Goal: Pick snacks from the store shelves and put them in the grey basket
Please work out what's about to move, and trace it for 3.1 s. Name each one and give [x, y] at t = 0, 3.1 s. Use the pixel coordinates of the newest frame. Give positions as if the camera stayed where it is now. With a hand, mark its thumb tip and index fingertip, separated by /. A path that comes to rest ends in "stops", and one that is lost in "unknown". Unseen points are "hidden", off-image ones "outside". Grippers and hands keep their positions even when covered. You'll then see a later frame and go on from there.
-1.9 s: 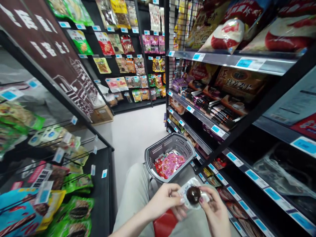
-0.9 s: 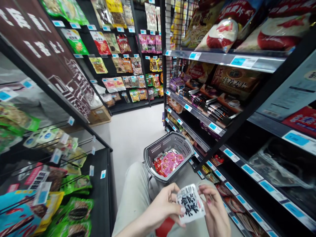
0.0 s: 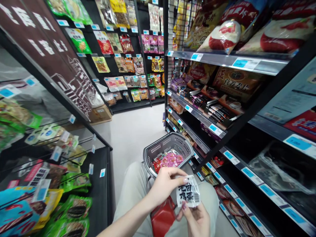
white braised egg packet: [188, 192] [197, 197]
left hand: [188, 180]/[189, 178] [188, 195]/[192, 191]
right hand: [183, 203]/[182, 203] [206, 199]/[202, 193]

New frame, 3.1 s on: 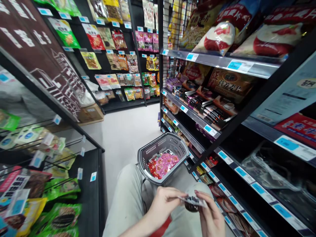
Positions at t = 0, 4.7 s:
right hand: [201, 203]/[198, 196] [283, 164]/[287, 164]

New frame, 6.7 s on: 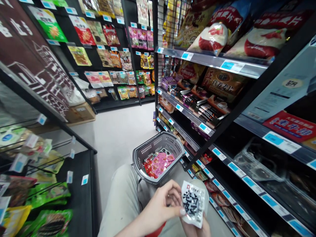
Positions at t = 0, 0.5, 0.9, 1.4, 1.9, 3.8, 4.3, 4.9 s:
white braised egg packet: [193, 203] [193, 208] [192, 208] [192, 211] [193, 213] hidden hidden hidden
left hand: [186, 213]/[181, 197] [188, 217]/[179, 201] [187, 219]/[177, 206] [186, 218]/[177, 207] [188, 222]/[178, 210] unknown
right hand: [192, 209]/[187, 200] [195, 211]/[189, 201] [193, 214]/[190, 201] [193, 215]/[190, 202] [195, 218]/[191, 204] unknown

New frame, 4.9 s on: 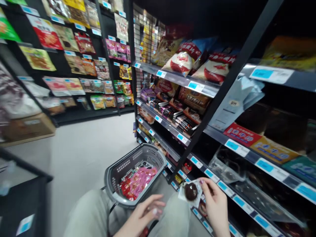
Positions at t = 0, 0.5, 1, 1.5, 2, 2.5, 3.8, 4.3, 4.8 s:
white braised egg packet: [191, 192] [156, 212] [156, 213] [169, 219] [169, 226] [170, 227] hidden hidden hidden
left hand: [155, 210]/[162, 198] [154, 200]/[150, 218] [154, 201]/[150, 219] [163, 220]/[164, 210] [164, 227]/[161, 223] [164, 229]/[160, 218] [135, 181]/[136, 182] unknown
right hand: [202, 182]/[199, 181] [161, 212]/[165, 199] [155, 225]/[160, 205] [177, 221]/[169, 215] [179, 223]/[165, 216] [178, 223]/[168, 220] unknown

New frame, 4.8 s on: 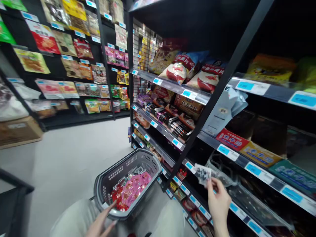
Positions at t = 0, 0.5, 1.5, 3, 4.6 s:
white braised egg packet: [202, 174] [152, 223] [153, 226] [149, 223] [154, 224]
left hand: [117, 220]/[119, 206] outside/[146, 226] outside [144, 217]/[145, 236] [145, 229]/[147, 222]
right hand: [209, 179]/[209, 177] [168, 215]/[160, 210] [157, 228]/[150, 228] [150, 236]/[158, 220] [159, 234]/[151, 229]

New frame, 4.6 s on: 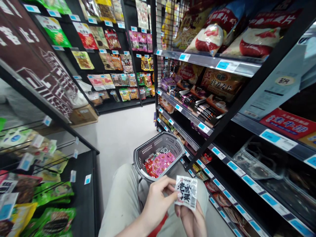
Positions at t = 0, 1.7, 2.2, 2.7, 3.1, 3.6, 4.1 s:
white braised egg packet: hidden hidden [266, 155] [236, 213] [228, 215] [192, 198] hidden
right hand: [190, 200]/[182, 195] [247, 154]/[249, 152] [264, 159]/[268, 153] [255, 216]/[234, 197] [244, 213]/[226, 198] [198, 201]/[195, 194] unknown

